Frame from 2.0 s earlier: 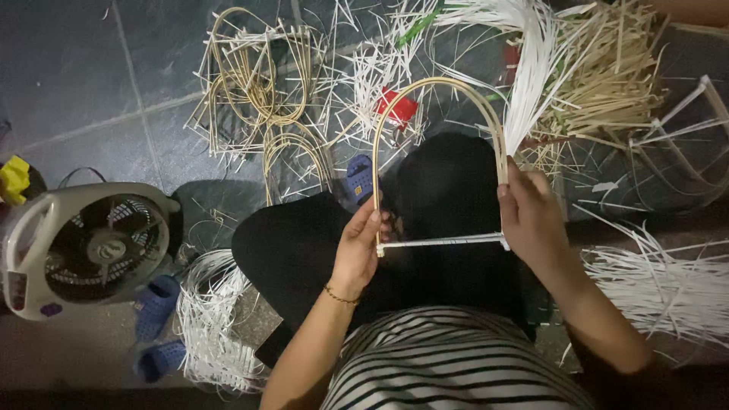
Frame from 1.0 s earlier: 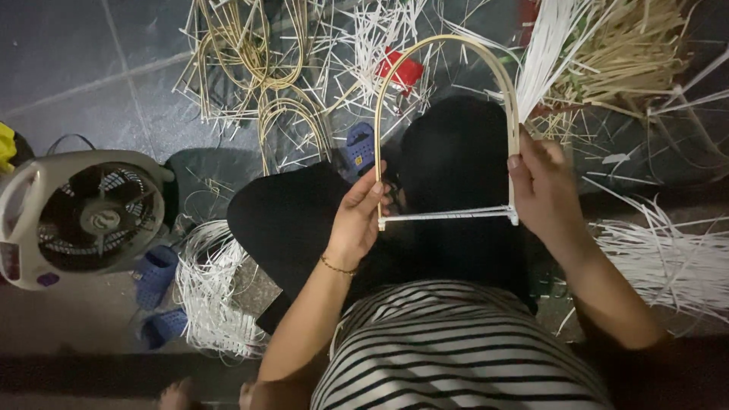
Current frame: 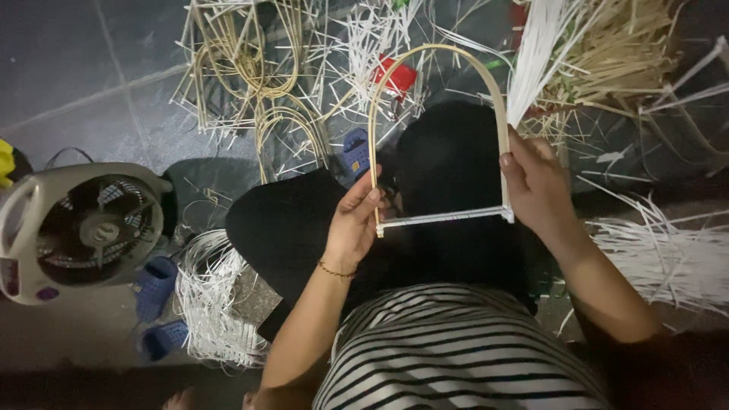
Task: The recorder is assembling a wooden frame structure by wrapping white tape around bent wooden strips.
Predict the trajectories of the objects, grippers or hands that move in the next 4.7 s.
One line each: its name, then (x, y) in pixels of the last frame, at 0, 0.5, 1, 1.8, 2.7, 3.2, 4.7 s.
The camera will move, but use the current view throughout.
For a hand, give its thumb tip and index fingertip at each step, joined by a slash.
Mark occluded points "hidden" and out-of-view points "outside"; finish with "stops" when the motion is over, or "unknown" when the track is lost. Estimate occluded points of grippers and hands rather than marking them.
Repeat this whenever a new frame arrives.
arched wooden frame with white crossbars: (437, 47) (443, 45) (441, 44) (340, 122) (338, 214) (327, 212) (354, 238)
left hand: (378, 193)/(380, 170) (377, 189)/(379, 168) (377, 192)/(380, 168) (310, 200)/(308, 186) (302, 243)/(303, 215) (318, 244)/(306, 213) (323, 260)/(318, 244)
right hand: (504, 158)/(505, 125) (505, 156)/(509, 124) (505, 166)/(497, 141) (406, 153)/(401, 135) (370, 213)/(366, 199) (359, 205)/(359, 198) outside

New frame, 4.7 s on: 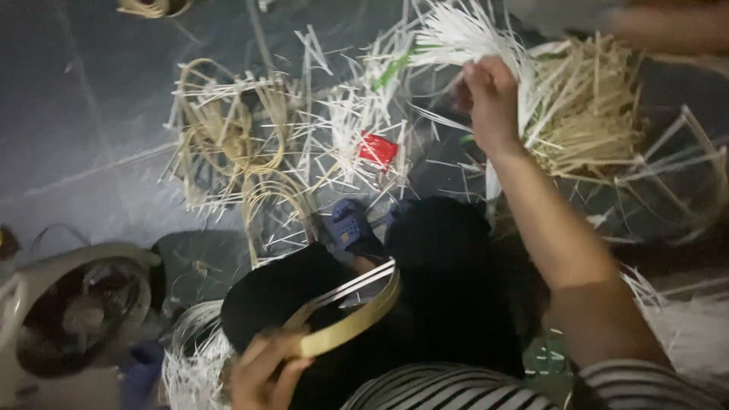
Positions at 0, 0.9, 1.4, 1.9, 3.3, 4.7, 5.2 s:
arched wooden frame with white crossbars: (339, 333) (319, 318) (313, 313) (309, 314) (314, 321) (316, 326) (312, 331)
white tape strip: hidden (278, 246) (389, 300) (394, 358) (309, 258) (325, 245) (315, 325)
left hand: (308, 359)/(303, 342) (308, 338)/(298, 316) (303, 335)/(294, 310) (300, 335)/(289, 311) (304, 342)/(293, 323) (309, 348)/(303, 325) (308, 345)/(306, 322)
right hand: (468, 65)/(468, 79) (274, 226)/(280, 215) (347, 346)/(341, 348) (316, 359)/(313, 373) (329, 292)/(340, 292) (342, 239)/(364, 239) (334, 344)/(325, 350)

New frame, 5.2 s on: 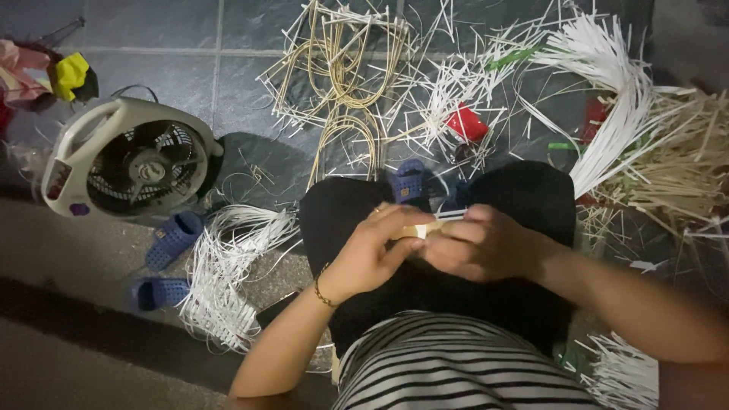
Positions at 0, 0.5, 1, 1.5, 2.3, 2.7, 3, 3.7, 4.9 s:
white tape strip: (423, 231) (491, 292) (459, 184) (439, 283) (460, 209) (469, 299) (397, 224) (442, 306) (426, 234)
left hand: (418, 243)/(430, 219) (423, 249)/(425, 230) (423, 251)/(428, 227) (424, 246)/(427, 231) (422, 246)/(427, 226) (423, 253)/(425, 234) (423, 260)/(427, 233) (422, 248)/(428, 232) (410, 246)/(419, 229)
right hand: (434, 255)/(427, 256) (437, 250)/(435, 242) (453, 153)/(451, 158) (434, 290)/(430, 284) (461, 248)/(458, 241) (438, 251)/(441, 241) (417, 212)/(428, 216) (440, 285)/(429, 278) (418, 272)/(409, 271)

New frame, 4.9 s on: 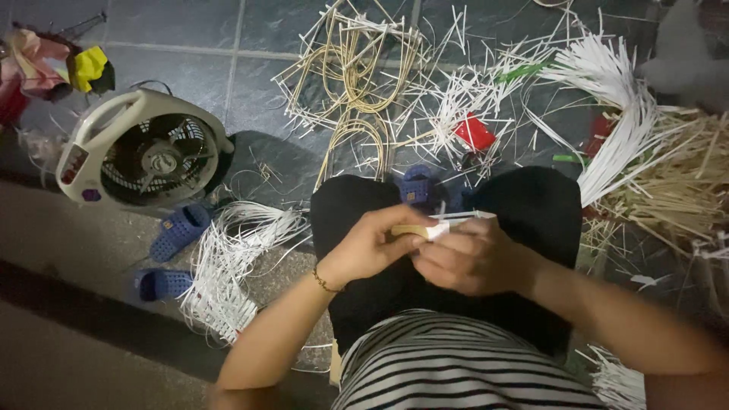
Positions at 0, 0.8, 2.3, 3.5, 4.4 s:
white tape strip: (439, 230) (506, 269) (457, 185) (459, 254) (446, 217)
left hand: (421, 242)/(431, 225) (428, 245)/(439, 220) (439, 239)/(447, 216) (449, 245)/(432, 219) (453, 247)/(427, 222)
right hand: (428, 267)/(420, 265) (463, 242)/(467, 238) (452, 204)/(458, 212) (462, 226)/(439, 202) (439, 233)/(434, 213)

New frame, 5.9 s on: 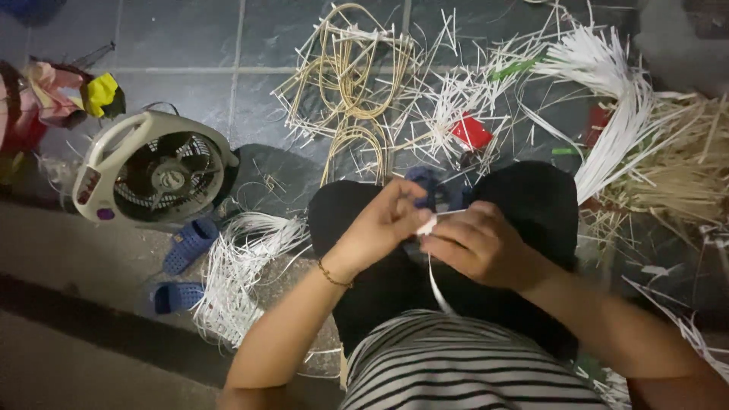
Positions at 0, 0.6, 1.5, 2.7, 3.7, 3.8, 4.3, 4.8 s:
arched wooden frame with white crossbars: (429, 225) (438, 202) (429, 216) (413, 197) (430, 209) (430, 210) (435, 209) (436, 206)
white tape strip: (433, 279) (469, 203) (468, 262) (438, 180) (434, 219) (436, 219) (443, 216) (437, 209)
left hand: (425, 217)/(423, 199) (444, 233)/(430, 207) (413, 230)/(418, 206) (403, 199)/(411, 194) (423, 210)/(429, 205) (422, 211)/(429, 207) (427, 212)/(436, 205) (428, 210)/(437, 202)
right hand: (433, 253)/(427, 245) (450, 219)/(447, 205) (465, 258)/(462, 252) (498, 174)/(494, 189) (435, 240)/(437, 231) (432, 240)/(434, 226) (437, 222)/(435, 208) (444, 222)/(440, 213)

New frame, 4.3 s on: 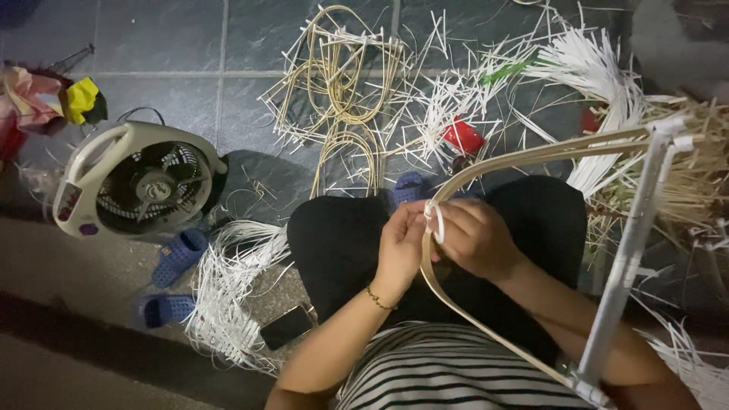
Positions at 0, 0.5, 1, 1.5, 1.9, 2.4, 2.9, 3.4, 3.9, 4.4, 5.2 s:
white tape strip: (439, 222) (432, 215) (441, 212) (441, 213) (440, 215) (439, 194) (441, 211) (441, 202) (443, 202) (445, 202) (443, 209)
left hand: (422, 216)/(432, 209) (423, 214)/(433, 206) (426, 213)/(435, 207) (426, 210)/(435, 205) (420, 204)/(427, 197) (423, 205)/(430, 191) (428, 208)/(436, 194) (420, 205)/(430, 191) (424, 208)/(432, 192) (424, 208)/(435, 195) (422, 210)/(435, 200)
right hand: (433, 229)/(430, 215) (439, 228)/(436, 219) (445, 222)/(439, 211) (449, 196)/(452, 186) (445, 230)/(437, 228) (454, 202)/(454, 190) (440, 232)/(438, 219) (436, 222)/(434, 210) (437, 221)/(438, 213) (438, 226)/(434, 210) (438, 227)/(445, 221)

